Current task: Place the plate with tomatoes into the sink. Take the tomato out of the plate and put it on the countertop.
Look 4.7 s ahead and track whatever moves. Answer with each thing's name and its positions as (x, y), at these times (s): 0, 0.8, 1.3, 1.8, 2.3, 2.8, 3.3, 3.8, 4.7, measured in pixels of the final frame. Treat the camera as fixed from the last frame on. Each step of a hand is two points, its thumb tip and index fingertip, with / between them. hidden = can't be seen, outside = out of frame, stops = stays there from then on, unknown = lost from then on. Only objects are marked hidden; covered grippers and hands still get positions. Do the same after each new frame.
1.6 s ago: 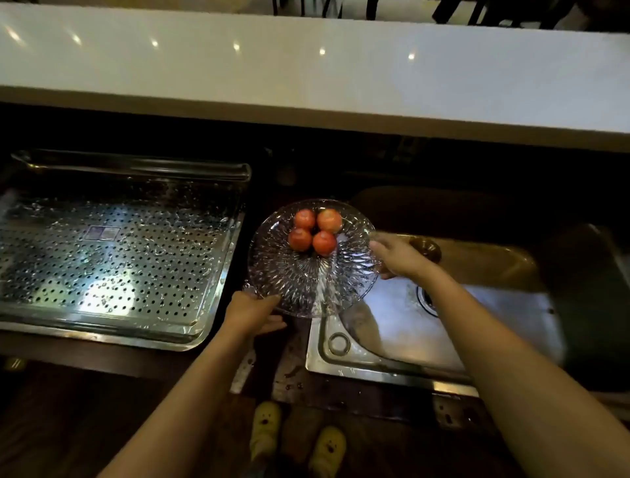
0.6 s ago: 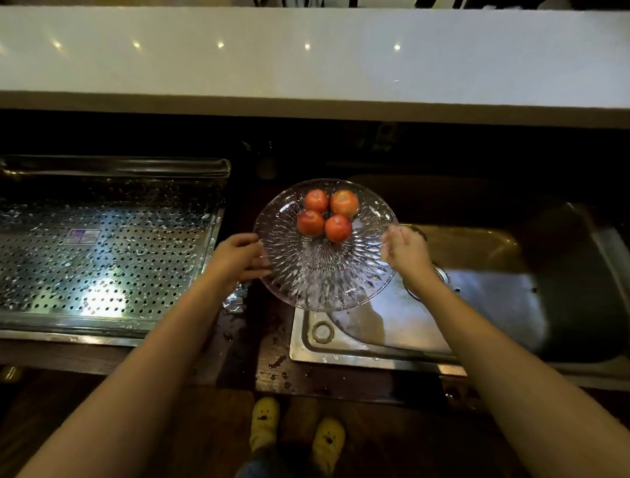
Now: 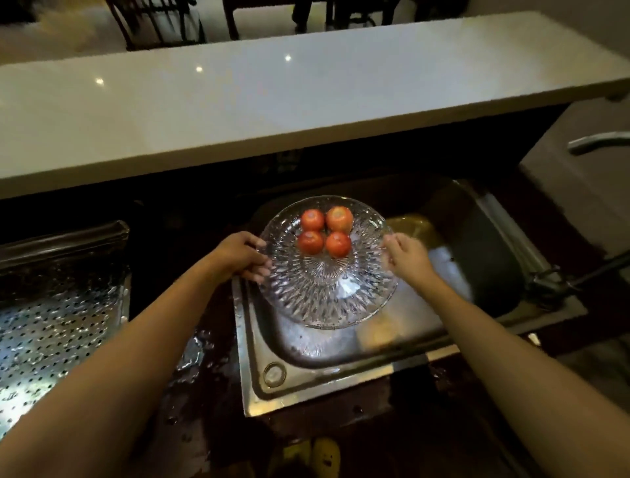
clear cut-glass plate: (328, 261) (364, 284) stops
red tomato: (310, 242) (355, 269) (356, 276) (357, 274) (358, 274) (355, 268) (267, 246) (191, 294) (190, 295)
red tomato: (338, 244) (374, 272) (374, 279) (376, 276) (376, 276) (373, 268) (293, 230) (210, 271) hidden
red tomato: (312, 220) (355, 254) (356, 260) stops
larger orange-red tomato: (339, 219) (374, 254) (374, 262) stops
left hand: (262, 259)/(262, 245) (319, 280)/(319, 278) (324, 284)/(317, 276) (353, 285)/(349, 257) (359, 285)/(354, 262) (352, 278)/(355, 258) (274, 260)/(263, 234) (200, 307)/(182, 287) (237, 257)/(237, 240)
right hand: (386, 236)/(383, 253) (405, 266)/(411, 278) (402, 273)/(413, 283) (388, 282)/(392, 261) (375, 285)/(381, 267) (376, 277)/(373, 260) (299, 241)/(292, 218) (217, 278)/(203, 256) (295, 254)/(274, 228)

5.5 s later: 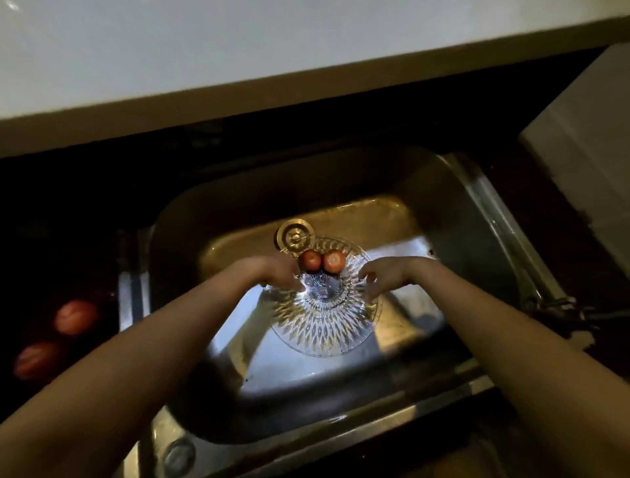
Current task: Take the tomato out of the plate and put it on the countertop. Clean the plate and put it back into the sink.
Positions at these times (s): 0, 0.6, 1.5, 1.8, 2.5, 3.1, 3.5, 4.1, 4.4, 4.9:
red tomato: (310, 261) (313, 261) (236, 268) (135, 316) (53, 404) (50, 404) (42, 406) stops
larger orange-red tomato: (334, 261) (334, 262) (271, 262) (179, 290) (90, 365) (84, 365) stops
left hand: (304, 288)/(296, 279) (319, 271)/(311, 256) (248, 286)/(231, 251) (149, 336)/(119, 295) (73, 414)/(32, 393) (66, 422)/(33, 381) (62, 352)/(85, 297) (260, 279)/(255, 260) (270, 293)/(261, 284) (269, 288)/(263, 280)
right hand: (361, 299)/(358, 276) (335, 273)/(335, 246) (272, 279)/(259, 242) (179, 321)/(156, 274) (78, 390)/(70, 338) (86, 391)/(75, 331) (180, 337)/(168, 281) (346, 298)/(347, 270) (373, 293)/(387, 276) (380, 292)/(385, 280)

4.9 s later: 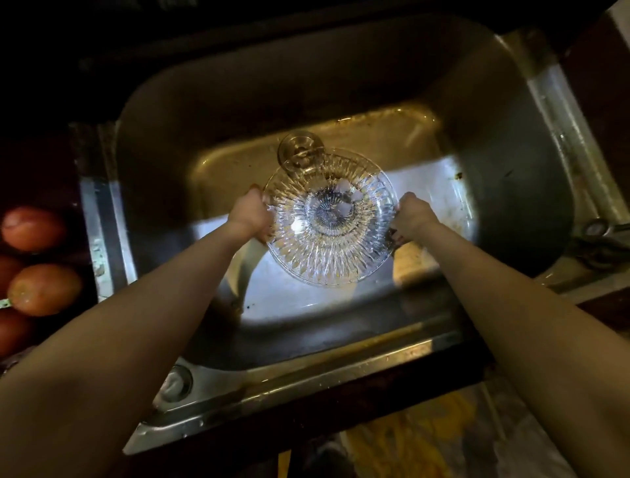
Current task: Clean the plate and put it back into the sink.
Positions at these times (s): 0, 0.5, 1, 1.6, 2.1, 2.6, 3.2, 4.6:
clear cut-glass plate: (330, 217) (379, 175) (462, 113) (538, 119) (542, 131) (553, 132) (576, 144) (621, 104)
metal faucet handle: (595, 230) (595, 230) (577, 210) (563, 209) (559, 209) hidden hidden hidden
left hand: (270, 212)/(263, 204) (290, 138)/(289, 132) (324, 55)/(339, 57) (401, 70)/(409, 69) (418, 72)/(423, 75) (419, 74)/(414, 76) (613, 181)/(618, 121) outside
right hand: (397, 221)/(404, 208) (471, 195)/(473, 175) outside outside/(614, 209) outside/(614, 210) outside outside outside

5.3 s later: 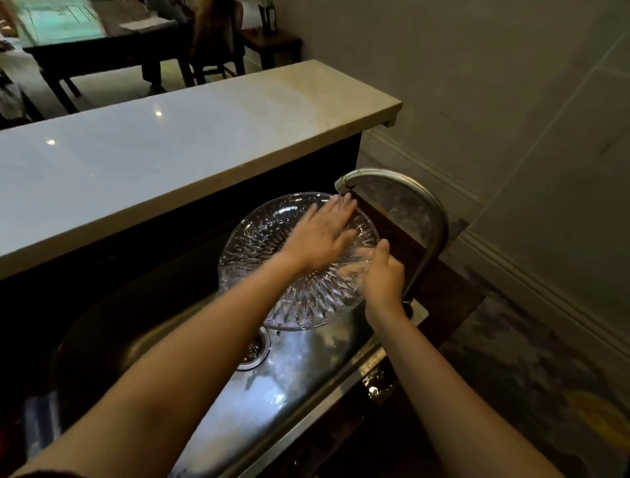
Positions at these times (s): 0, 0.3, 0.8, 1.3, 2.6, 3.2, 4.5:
clear cut-glass plate: (299, 261) (329, 255) (307, 267) (290, 274) (259, 277) (285, 257) (282, 256)
left hand: (353, 229)/(352, 198) (296, 263)/(289, 235) (332, 230)/(324, 204) (226, 257)/(245, 257) (198, 290)/(216, 288) (209, 247)/(252, 260) (208, 243)/(246, 245)
right hand: (384, 240)/(352, 252) (403, 234)/(371, 244) (387, 241)/(357, 253) (354, 239)/(346, 250) (305, 239)/(294, 251) (362, 217)/(352, 224) (267, 290)/(260, 259)

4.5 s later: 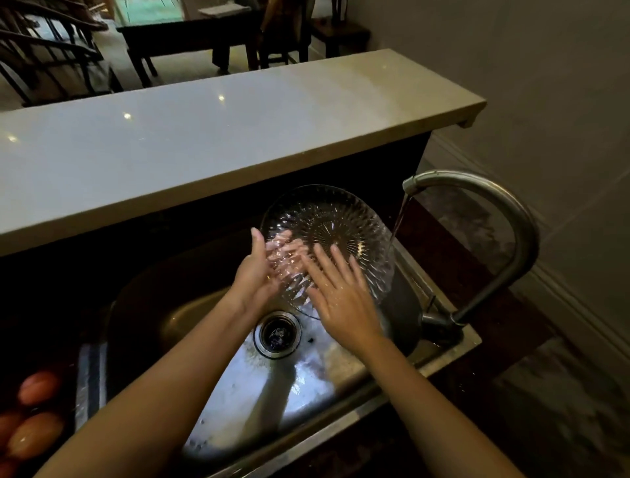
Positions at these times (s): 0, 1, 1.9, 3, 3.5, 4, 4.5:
clear cut-glass plate: (328, 251) (343, 248) (341, 263) (324, 284) (330, 297) (328, 298) (317, 303)
left hand: (256, 228)/(293, 235) (370, 254)/(356, 225) (364, 214)/(351, 197) (286, 279)/(289, 255) (287, 294)/(289, 277) (286, 302)/(287, 284) (266, 328)/(279, 317)
right hand: (309, 285)/(306, 251) (407, 220)/(390, 231) (395, 230)/(378, 241) (422, 297)/(427, 288) (432, 299)/(427, 294) (430, 302)/(425, 299) (376, 268)/(375, 280)

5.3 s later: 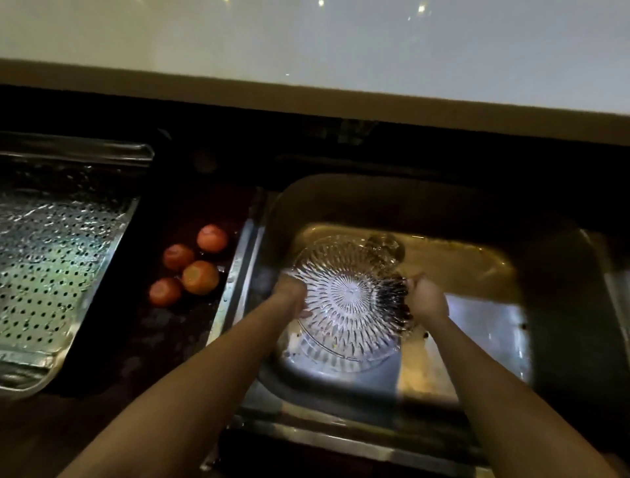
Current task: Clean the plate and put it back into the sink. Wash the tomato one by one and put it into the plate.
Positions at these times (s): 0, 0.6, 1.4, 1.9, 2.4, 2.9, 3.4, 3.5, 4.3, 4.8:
larger orange-red tomato: (200, 277) (200, 277) (200, 277) (204, 274) (249, 271) (556, 307) outside outside outside outside
left hand: (303, 284)/(316, 283) (300, 307)/(299, 307) (222, 393)/(237, 350) (222, 399)/(235, 351) (199, 275)/(215, 245) (534, 282)/(579, 282) outside outside outside outside
right hand: (415, 288)/(414, 292) (404, 287)/(405, 284) (245, 307)/(256, 281) (201, 292)/(212, 256) (244, 298)/(261, 252) (546, 330)/(575, 283) outside outside outside outside

